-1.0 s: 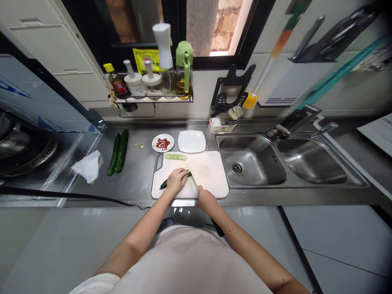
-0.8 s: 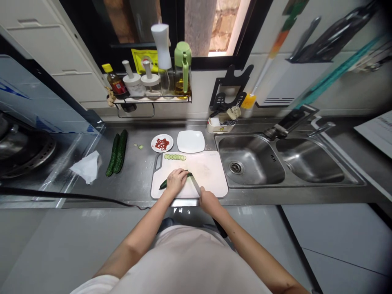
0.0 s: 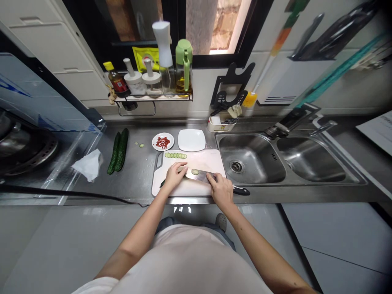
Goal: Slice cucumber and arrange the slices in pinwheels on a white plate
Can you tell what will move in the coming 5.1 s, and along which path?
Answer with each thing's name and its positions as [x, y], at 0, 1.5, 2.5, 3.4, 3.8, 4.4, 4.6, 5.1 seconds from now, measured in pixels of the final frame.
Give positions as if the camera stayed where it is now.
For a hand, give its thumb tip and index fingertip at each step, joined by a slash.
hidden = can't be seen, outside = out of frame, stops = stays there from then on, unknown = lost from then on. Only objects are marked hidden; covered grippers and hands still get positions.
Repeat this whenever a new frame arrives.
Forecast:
partly cut cucumber: [171, 178] [179, 176] [179, 176] [178, 177] [169, 172] [144, 167] stops
round cucumber slice: [195, 171] [188, 157] stops
left hand: [186, 167]/[187, 163] [185, 155]/[186, 155] [188, 156]/[188, 157] [181, 179]/[184, 169] [173, 174]/[175, 165] [148, 167]/[145, 160] stops
right hand: [213, 183]/[207, 174] [222, 187]/[216, 178] [217, 186]/[212, 178] [212, 177]/[210, 176] [212, 178]/[210, 176] [211, 177]/[211, 177] stops

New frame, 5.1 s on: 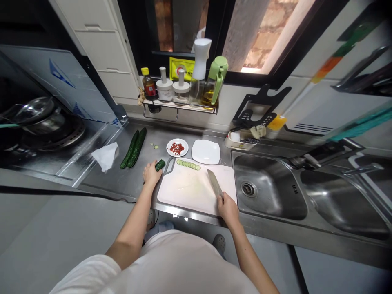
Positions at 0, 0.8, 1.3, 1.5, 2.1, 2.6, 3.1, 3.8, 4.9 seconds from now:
kitchen knife with black handle: [219, 192] [217, 192] [216, 192] [216, 192] [216, 193] [208, 199] [207, 199] [204, 196] [203, 195]
round cucumber slice: [198, 167] [198, 168] [200, 176] [197, 183] [191, 182] stops
left hand: [160, 169]/[156, 160] [197, 168]/[198, 166] [199, 176]/[199, 175] [196, 182]/[196, 181] [189, 178]/[189, 177] stops
right hand: [220, 197]/[220, 198] [219, 197]/[218, 197] [218, 197]/[218, 197] [218, 197]/[218, 198] [218, 198]/[218, 199] [213, 204]/[212, 204] [214, 205]/[211, 204] [211, 202]/[206, 200] [207, 201]/[205, 198]

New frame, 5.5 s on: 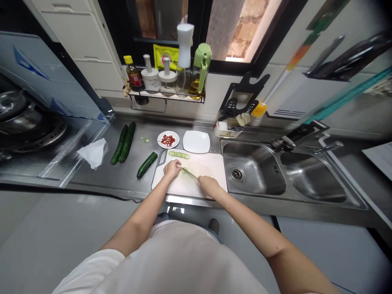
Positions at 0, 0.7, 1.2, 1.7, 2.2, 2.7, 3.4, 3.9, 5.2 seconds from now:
kitchen knife with black handle: [197, 178] [196, 178] [197, 179] [206, 181] [209, 182] stops
round cucumber slice: [185, 171] [185, 171] [185, 171] [185, 170] [186, 171] [174, 160] stops
round cucumber slice: hidden hidden hidden [188, 157] [188, 157] [188, 157] [188, 157] [188, 156] [185, 168]
left hand: [181, 167]/[180, 165] [181, 167]/[180, 165] [181, 167]/[180, 165] [183, 169]/[182, 167] [184, 169]/[183, 168] [172, 159]/[172, 160] [172, 158]/[172, 158] [187, 158]/[186, 155] [184, 168]/[184, 165]
right hand: [202, 181]/[200, 182] [203, 181]/[201, 182] [203, 182]/[201, 183] [208, 185]/[207, 186] [210, 185]/[210, 186] [210, 186]/[209, 187] [210, 185]/[210, 187] [212, 188]/[212, 190] [211, 188]/[211, 184]

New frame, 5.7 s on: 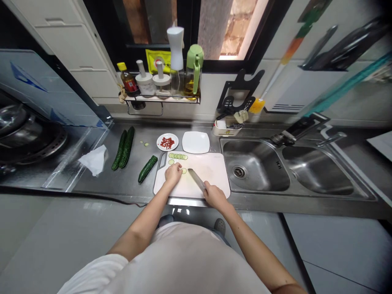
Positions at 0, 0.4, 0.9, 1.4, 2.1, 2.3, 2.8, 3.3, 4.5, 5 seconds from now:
kitchen knife with black handle: [202, 186] [199, 187] [197, 186] [196, 184] [195, 181] [194, 181] [195, 180] [195, 180] [197, 183] [204, 185]
right hand: [207, 190]/[205, 187] [205, 191]/[202, 188] [204, 193]/[199, 188] [202, 190]/[198, 186] [200, 186]/[196, 183] [201, 186]/[196, 183] [201, 185]/[197, 182] [201, 185]/[197, 182] [203, 188]/[199, 185] [208, 190]/[206, 188]

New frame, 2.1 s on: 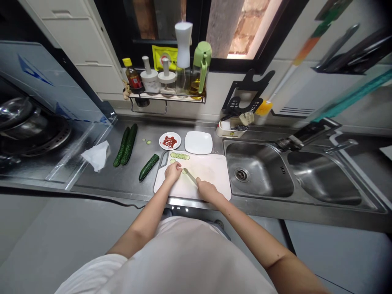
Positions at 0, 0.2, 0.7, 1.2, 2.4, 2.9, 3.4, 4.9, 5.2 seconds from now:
kitchen knife with black handle: [195, 182] [195, 182] [196, 182] [196, 181] [198, 184] [205, 187] [215, 182] stops
round cucumber slice: [185, 171] [185, 171] [185, 171] [185, 171] [185, 171] [185, 171] [186, 171] [173, 162] hidden
left hand: [181, 169]/[180, 167] [180, 169]/[180, 166] [181, 169]/[181, 167] [181, 169]/[181, 166] [180, 169]/[181, 166] [184, 170]/[182, 168] [183, 169]/[185, 169] [170, 162]/[171, 162] [180, 160]/[181, 157]
right hand: [201, 187]/[197, 184] [201, 187]/[197, 184] [202, 187]/[197, 184] [202, 187]/[197, 184] [203, 189]/[200, 186] [209, 192]/[207, 190] [218, 187]/[216, 185] stops

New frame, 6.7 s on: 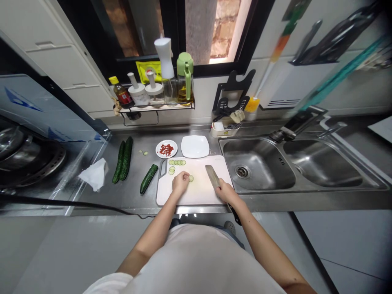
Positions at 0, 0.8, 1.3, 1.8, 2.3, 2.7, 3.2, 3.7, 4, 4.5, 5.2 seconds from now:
kitchen knife with black handle: [216, 183] [207, 193] [206, 192] [204, 189] [204, 186] [202, 186] [202, 186] [203, 188] [206, 191] [213, 185] [214, 176]
right hand: [218, 187]/[217, 185] [213, 197]/[210, 194] [212, 198]/[209, 194] [212, 195]/[207, 191] [209, 190]/[206, 188] [209, 190]/[205, 187] [208, 191]/[205, 188] [210, 192]/[206, 189] [214, 198]/[209, 193] [217, 190]/[215, 184] [217, 183]/[216, 178]

